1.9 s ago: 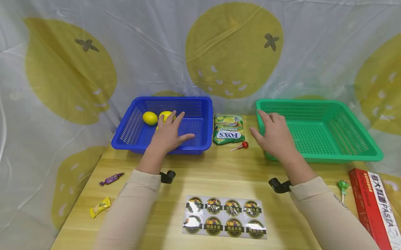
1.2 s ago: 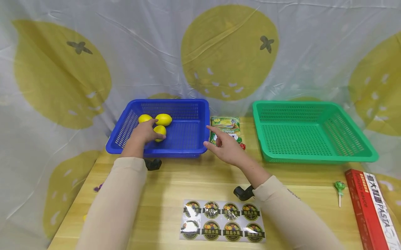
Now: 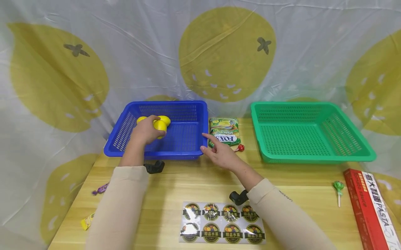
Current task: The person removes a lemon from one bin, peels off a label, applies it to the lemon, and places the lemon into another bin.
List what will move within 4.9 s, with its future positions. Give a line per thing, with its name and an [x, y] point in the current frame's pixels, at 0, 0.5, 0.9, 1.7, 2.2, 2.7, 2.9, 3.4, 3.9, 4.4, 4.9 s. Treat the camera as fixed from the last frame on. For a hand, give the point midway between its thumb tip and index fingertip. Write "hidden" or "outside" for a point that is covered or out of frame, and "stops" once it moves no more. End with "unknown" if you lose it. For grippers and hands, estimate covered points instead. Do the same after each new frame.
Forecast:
yellow lemon: [160, 128] [164, 125] [184, 160] [227, 180] [228, 180] [235, 179] stops
round black and gold sticker: [250, 213] [250, 213] [250, 213] [250, 213] [250, 213] [250, 213] [250, 213] [247, 211] [251, 211] [244, 204] [237, 193]
left hand: [158, 125] [163, 122] [185, 156] [225, 178] [224, 177] [208, 211] [208, 213] [209, 212] [209, 212] [218, 207] [226, 196]
right hand: [198, 141] [200, 136] [215, 155] [241, 210] [240, 211] [240, 210] [241, 210] [242, 211] [249, 208] [241, 201] [235, 190]

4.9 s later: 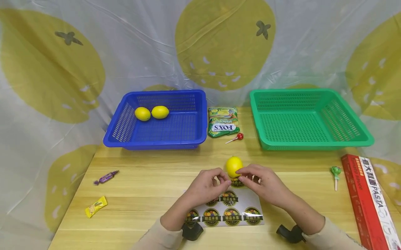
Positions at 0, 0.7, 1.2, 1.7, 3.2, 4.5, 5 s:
yellow lemon: [234, 167] [234, 167] [234, 167] [234, 167] [226, 144] [219, 157] [225, 159]
round black and gold sticker: [237, 181] [237, 166] [236, 163] [235, 163] [226, 149] [218, 162] [226, 160]
left hand: [227, 185] [227, 169] [226, 165] [226, 166] [217, 151] [217, 147] [214, 145]
right hand: [235, 179] [240, 166] [239, 163] [237, 164] [231, 146] [218, 153] [224, 150]

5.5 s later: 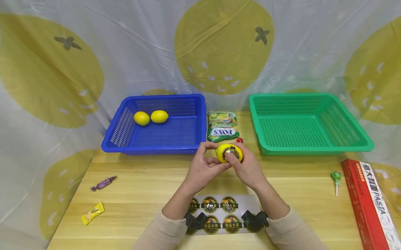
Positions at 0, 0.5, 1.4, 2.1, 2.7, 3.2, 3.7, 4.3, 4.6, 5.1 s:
yellow lemon: [229, 153] [227, 159] [225, 159] [225, 162] [229, 158] [270, 139] [278, 133] [276, 138] [278, 144] [278, 144]
round black and gold sticker: [231, 154] [227, 159] [225, 159] [225, 162] [229, 159] [272, 137] [281, 131] [276, 136] [281, 143] [281, 143]
left hand: [220, 156] [224, 161] [220, 161] [223, 164] [228, 160] [267, 139] [275, 133] [276, 131] [260, 141] [227, 148]
right hand: [224, 148] [222, 154] [233, 149] [295, 144] [294, 145] [294, 145] [294, 145] [294, 145] [294, 144] [253, 146]

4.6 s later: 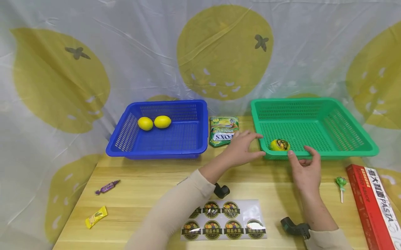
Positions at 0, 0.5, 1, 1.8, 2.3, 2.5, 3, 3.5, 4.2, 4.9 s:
yellow lemon: [162, 122] [162, 122] [162, 122] [162, 122] [164, 122] [165, 123] [169, 117] [173, 110] [171, 132] [210, 171]
left hand: [261, 145] [227, 152] [175, 111] [159, 117] [161, 121] [163, 122] [169, 118] [173, 110] [168, 131] [208, 173]
right hand: [296, 148] [254, 150] [210, 142] [195, 137] [196, 137] [196, 137] [196, 137] [196, 137] [196, 137] [231, 164]

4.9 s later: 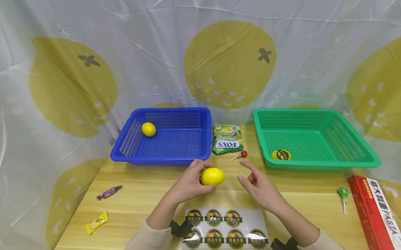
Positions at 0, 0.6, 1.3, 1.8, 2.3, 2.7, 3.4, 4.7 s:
yellow lemon: [212, 176] [231, 188] [230, 187] [228, 187] stops
round black and gold sticker: [233, 218] [233, 218] [233, 218] [233, 218] [233, 218] [233, 218] [234, 216] [230, 187]
left hand: [211, 179] [229, 190] [227, 189] [221, 187] [211, 218] [211, 220] [211, 220] [223, 184]
right hand: [233, 171] [229, 220] [228, 220] [228, 220] [228, 218] [228, 219] [233, 214] [230, 194]

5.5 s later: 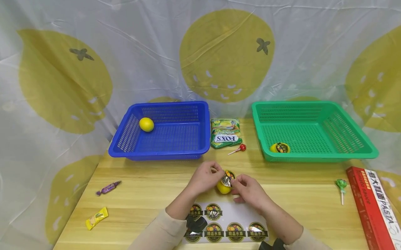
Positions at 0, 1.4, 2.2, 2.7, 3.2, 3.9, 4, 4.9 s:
yellow lemon: [224, 185] [230, 180] [226, 160] [224, 159] [224, 159] [223, 159] [223, 159] [225, 163]
round black and gold sticker: [227, 178] [227, 175] [227, 160] [224, 160] [224, 160] [222, 159] [223, 159] [227, 164]
left hand: [219, 174] [218, 183] [215, 165] [213, 163] [213, 164] [211, 163] [212, 161] [215, 162]
right hand: [229, 185] [226, 172] [229, 157] [227, 157] stops

